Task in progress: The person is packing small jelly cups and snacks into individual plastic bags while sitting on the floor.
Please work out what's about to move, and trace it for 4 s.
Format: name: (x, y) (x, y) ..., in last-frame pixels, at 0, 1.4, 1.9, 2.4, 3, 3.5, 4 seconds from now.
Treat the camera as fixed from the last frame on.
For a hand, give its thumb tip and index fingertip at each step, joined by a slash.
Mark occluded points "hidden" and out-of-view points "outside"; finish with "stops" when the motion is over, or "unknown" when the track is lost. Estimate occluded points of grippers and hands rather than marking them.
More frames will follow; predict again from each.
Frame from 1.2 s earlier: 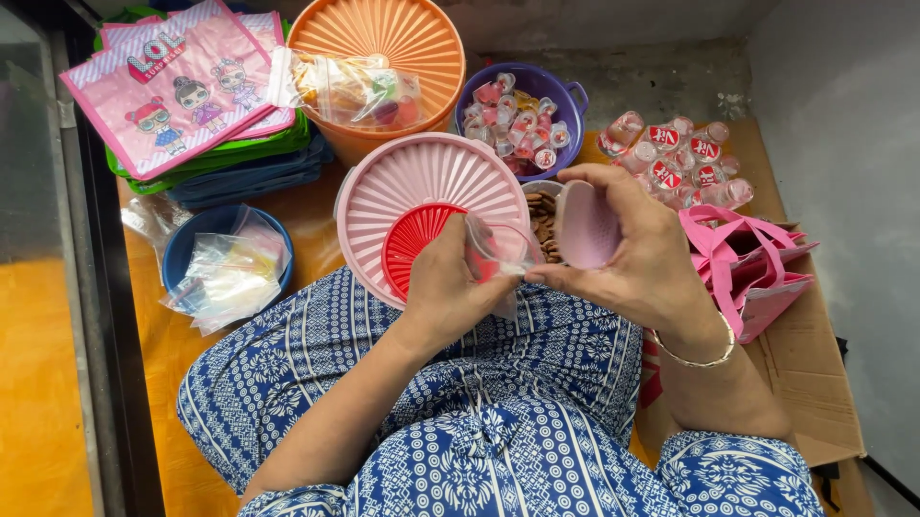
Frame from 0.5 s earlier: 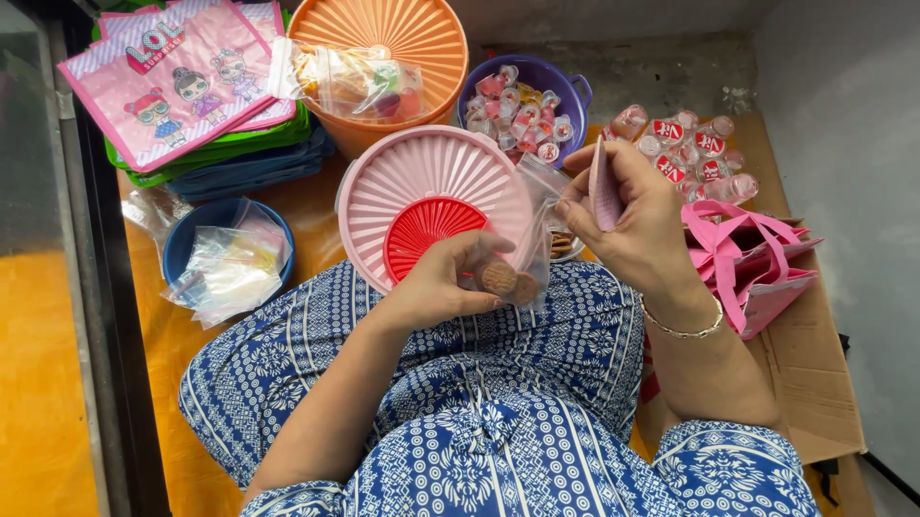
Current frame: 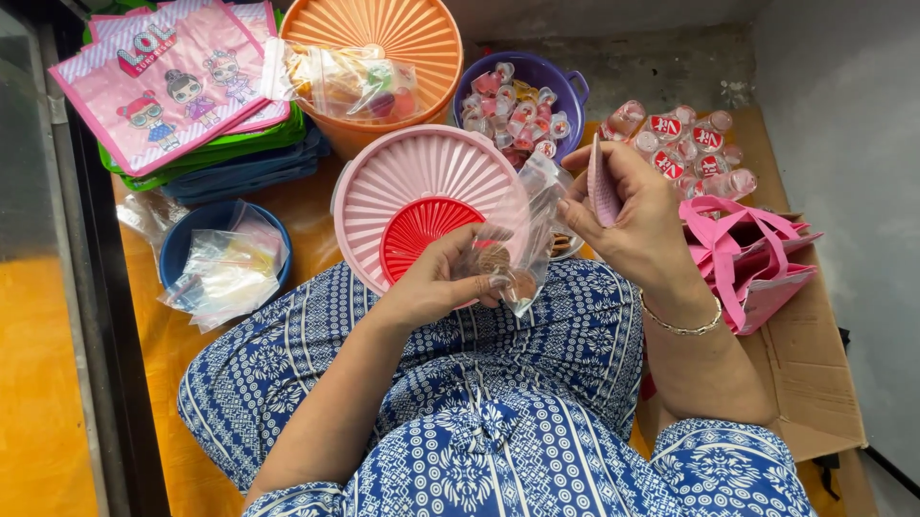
clear plastic bag with cookies: (526, 241) (507, 234) (496, 232) (487, 222) (469, 227) (454, 238) (449, 239)
pink plastic scoop: (602, 185) (596, 195) (589, 207) (600, 220) (640, 196) (567, 212) (554, 212)
left hand: (504, 283)/(513, 240) (477, 256)/(485, 233) (456, 255)/(473, 216) (458, 251)/(458, 219) (442, 237)/(436, 211) (427, 239)/(424, 219) (422, 240)/(419, 222)
right hand: (558, 204)/(564, 158) (554, 211)/(561, 170) (548, 221)/(551, 178) (556, 216)/(562, 182) (566, 240)/(605, 155) (578, 215)/(584, 204) (572, 205)/(571, 203)

